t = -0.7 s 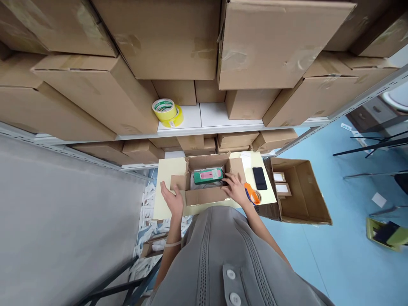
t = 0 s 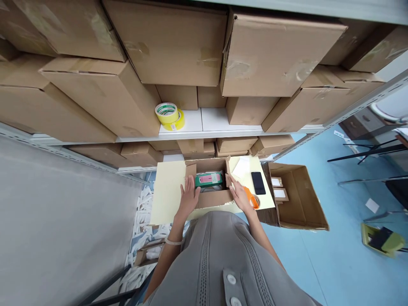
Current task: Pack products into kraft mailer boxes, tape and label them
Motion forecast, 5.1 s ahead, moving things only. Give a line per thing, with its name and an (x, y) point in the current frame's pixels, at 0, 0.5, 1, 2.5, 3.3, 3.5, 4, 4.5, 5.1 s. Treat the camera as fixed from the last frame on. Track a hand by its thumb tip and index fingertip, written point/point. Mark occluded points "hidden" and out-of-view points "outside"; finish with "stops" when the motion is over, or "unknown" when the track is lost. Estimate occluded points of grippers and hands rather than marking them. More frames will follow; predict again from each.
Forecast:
left hand: (197, 187)/(193, 177) (178, 200)/(191, 184) (189, 188)/(190, 182) (192, 184)/(190, 174) (209, 187)/(207, 175) stops
right hand: (232, 189)/(231, 175) (238, 196)/(225, 185) (230, 184)/(228, 179) (223, 183)/(225, 174) (203, 143)/(202, 133) (175, 118)/(174, 108) (230, 168)/(229, 161) (250, 209)/(251, 202) (250, 194)/(251, 195)

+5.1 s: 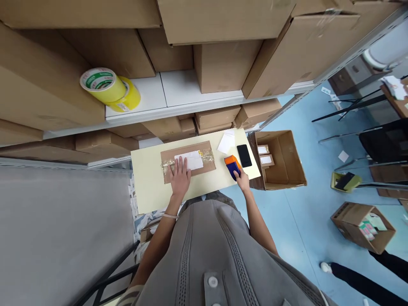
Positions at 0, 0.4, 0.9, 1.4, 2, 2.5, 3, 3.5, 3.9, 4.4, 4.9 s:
orange and blue tape dispenser: (233, 167) (220, 151) (201, 154) (201, 155) (204, 148) (203, 150) (204, 151) (202, 153) (235, 145) (223, 152) hidden
left hand: (189, 170)/(186, 159) (189, 170)/(186, 159) (186, 169)/(187, 160) (184, 154)/(186, 156) (141, 163)/(144, 167) (162, 165)/(165, 170) (161, 165)/(158, 161) (179, 157)/(179, 147) stops
right hand: (235, 170)/(236, 170) (228, 142)/(232, 155) (203, 141)/(211, 152) (203, 143)/(210, 154) (200, 137)/(210, 149) (196, 139)/(207, 150) (201, 140)/(209, 150) (201, 141)/(208, 150) (236, 133)/(242, 140) (224, 139)/(229, 143) unknown

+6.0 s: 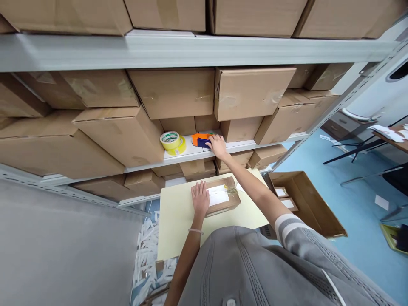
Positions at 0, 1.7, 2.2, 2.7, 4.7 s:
small kraft mailer box: (217, 196) (214, 191) (216, 202) (217, 201) (213, 188)
left hand: (208, 192)/(206, 182) (184, 197)/(193, 190) (187, 205)/(192, 202) (191, 196)/(202, 198) (178, 195)/(190, 194)

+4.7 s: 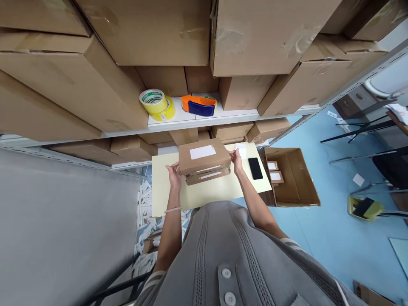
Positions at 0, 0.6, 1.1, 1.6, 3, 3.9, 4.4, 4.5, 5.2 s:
small kraft mailer box: (204, 160) (204, 170) (203, 168) (203, 170) stops
strip of white shipping labels: (241, 152) (241, 152) (241, 152) (241, 152) (240, 151) (247, 144) (248, 147) (249, 146) (250, 152)
left hand: (166, 165)/(179, 164) (174, 170)/(183, 172) (169, 169)/(182, 168) (182, 171)/(184, 172) (182, 168)/(180, 168) (238, 152)/(236, 153) (241, 155)/(239, 155) (240, 157)/(239, 157) (235, 159)/(237, 164)
right hand: (238, 148)/(227, 154) (226, 158)/(222, 163) (233, 153)/(225, 157) (224, 163)/(223, 164) (234, 163)/(238, 155) (243, 156)/(240, 158) (245, 162)/(242, 166) (250, 160)/(246, 163) (239, 152)/(238, 156)

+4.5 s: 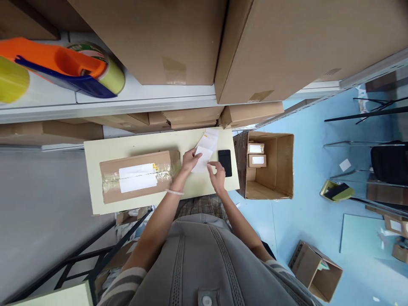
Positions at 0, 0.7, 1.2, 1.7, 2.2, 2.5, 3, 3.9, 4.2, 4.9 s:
strip of white shipping labels: (205, 150) (188, 173) (172, 180) (116, 208) (131, 210) (150, 207) (175, 197) (197, 157) (191, 159) (170, 175)
single white shipping label: hidden hidden hidden hidden hidden hidden hidden (143, 196) (142, 195) (161, 205)
left hand: (201, 155)/(201, 154) (179, 169)/(183, 175) (166, 177)/(170, 177) (44, 217)/(88, 205) (133, 195)/(135, 187) (141, 197)/(138, 197) (168, 190)/(173, 188) (134, 178)/(141, 182) (133, 177)/(140, 183) (140, 194)/(148, 191)
right hand: (209, 165)/(207, 164) (180, 162)/(184, 165) (171, 164)/(176, 167) (130, 179)/(136, 171) (112, 200)/(138, 193) (142, 192)/(161, 188) (163, 188)/(177, 184) (192, 149)/(195, 152) (186, 155)/(188, 152) (158, 183)/(170, 180)

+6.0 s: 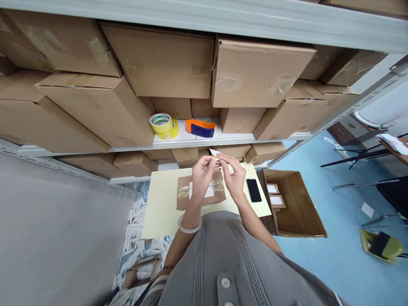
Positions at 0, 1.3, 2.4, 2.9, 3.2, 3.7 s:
single white shipping label: (216, 156) (221, 179) (223, 164) (230, 172) (225, 174) (218, 169)
white label backing paper: hidden hidden (204, 169) (117, 204) hidden hidden
left hand: (218, 160)/(216, 161) (219, 166)/(218, 170) (198, 174)/(194, 179) (113, 213)/(108, 217) unknown
right hand: (223, 162)/(215, 158) (223, 168)/(217, 167) (237, 162)/(236, 166) (243, 166)/(243, 171) (237, 167)/(238, 171) (226, 166)/(225, 169)

